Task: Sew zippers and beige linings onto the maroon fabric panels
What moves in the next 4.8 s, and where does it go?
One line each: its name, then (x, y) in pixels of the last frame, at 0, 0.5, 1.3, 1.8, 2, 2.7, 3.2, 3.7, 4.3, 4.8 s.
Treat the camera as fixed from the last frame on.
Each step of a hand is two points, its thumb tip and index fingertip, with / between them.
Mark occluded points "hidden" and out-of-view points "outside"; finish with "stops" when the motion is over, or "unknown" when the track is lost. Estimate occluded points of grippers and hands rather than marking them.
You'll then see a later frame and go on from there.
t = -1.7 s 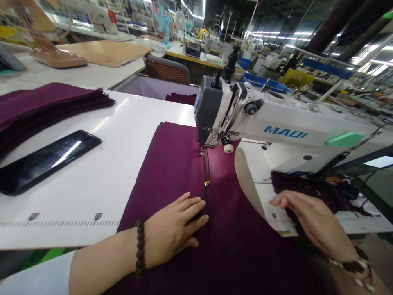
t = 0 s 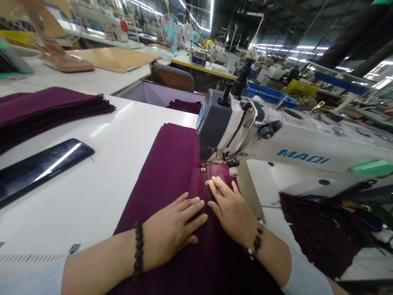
maroon fabric panel with zipper: (193, 205) (187, 194) (184, 185) (185, 184) (184, 185) (184, 182) (185, 182) (187, 178) (186, 173) (187, 169)
beige lining piece: (249, 188) (246, 180) (244, 177) (245, 179) (245, 179) (246, 178) (245, 178) (246, 177) hidden hidden
left hand: (200, 237)/(208, 219) (198, 212)/(206, 200) (197, 200)/(204, 187) (197, 220)/(206, 187) (196, 221)/(205, 187) (196, 222)/(204, 188) (196, 218)/(205, 186) (197, 215)/(205, 186) (198, 199)/(205, 178) (198, 192)/(204, 175)
right hand: (212, 200)/(207, 182) (210, 184)/(207, 169) (209, 172)/(208, 178) (207, 175)/(205, 180) (206, 176)/(207, 180) (207, 179)/(204, 171) (210, 176)/(203, 171) (210, 175)/(204, 169) (212, 172)/(207, 176) (216, 174)/(211, 179)

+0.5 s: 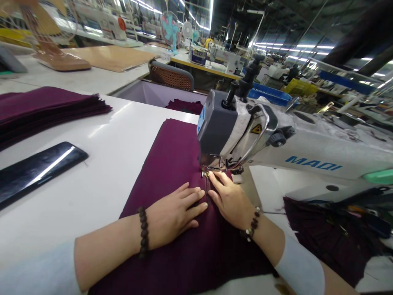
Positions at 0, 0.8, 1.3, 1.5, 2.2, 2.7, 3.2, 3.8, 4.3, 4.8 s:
maroon fabric panel with zipper: (187, 201) (184, 190) (185, 190) (184, 191) (184, 188) (185, 188) (187, 184) (186, 177) (187, 173) (188, 171)
left hand: (199, 221)/(207, 207) (197, 207)/(205, 192) (198, 229)/(207, 193) (197, 230)/(206, 193) (197, 231)/(205, 194) (197, 227)/(206, 192) (198, 224)/(206, 192) (199, 207)/(206, 183) (198, 199)/(205, 180) (194, 195)/(203, 179)
right hand: (211, 189)/(208, 173) (210, 177)/(209, 182) (208, 180)/(206, 184) (207, 181)/(208, 185) (208, 185)/(205, 176) (211, 181)/(204, 175) (211, 180)/(204, 174) (213, 176)/(207, 180) (217, 178)/(212, 182) unknown

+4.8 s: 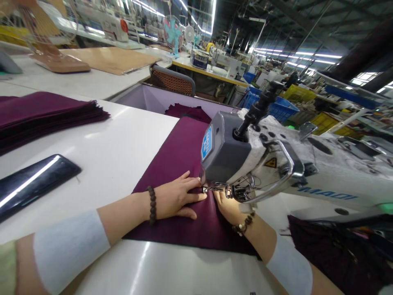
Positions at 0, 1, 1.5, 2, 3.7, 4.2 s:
maroon fabric panel with zipper: (189, 187) (252, 210) (257, 212) (264, 206) (259, 215) (248, 200)
beige lining piece: hidden (257, 265) (259, 263) (266, 278) hidden hidden
left hand: (195, 216)/(205, 197) (192, 210)/(198, 209) (204, 203)/(203, 203) (192, 198)/(205, 197) (215, 207)/(206, 210) (203, 213)/(203, 205)

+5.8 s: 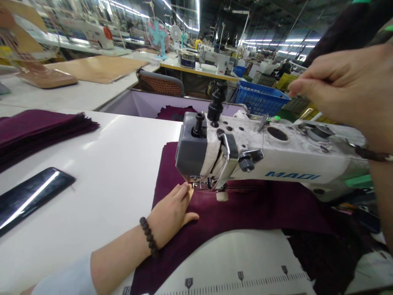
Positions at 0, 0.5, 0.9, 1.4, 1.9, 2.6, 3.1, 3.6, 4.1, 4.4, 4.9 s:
maroon fabric panel with zipper: (227, 209) (220, 209) (219, 208) (218, 206) (217, 205) (216, 206) (216, 206) (217, 205) (217, 204) (216, 203) (218, 201)
left hand: (197, 217)/(195, 190) (196, 218)/(194, 193) (197, 217)/(194, 194) (196, 217)/(194, 194) (196, 217)/(195, 191) (196, 218)/(194, 187) (199, 217)/(195, 189) (198, 217)/(196, 187) (198, 216)/(197, 187) (198, 212)/(196, 187) (199, 209)/(196, 184)

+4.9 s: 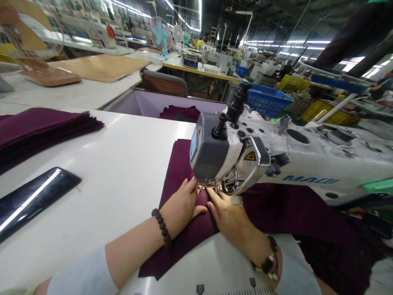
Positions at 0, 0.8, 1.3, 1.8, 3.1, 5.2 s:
maroon fabric panel with zipper: (226, 203) (216, 235) (209, 237) (209, 234) (212, 251) (237, 241)
left hand: (207, 211)/(203, 186) (201, 224)/(202, 204) (200, 219)/(203, 202) (202, 217)/(208, 202) outside/(191, 294) outside
right hand: (210, 202)/(206, 188) (217, 224)/(207, 204) (211, 230)/(204, 206) (213, 230)/(203, 206) (213, 232)/(211, 231) outside

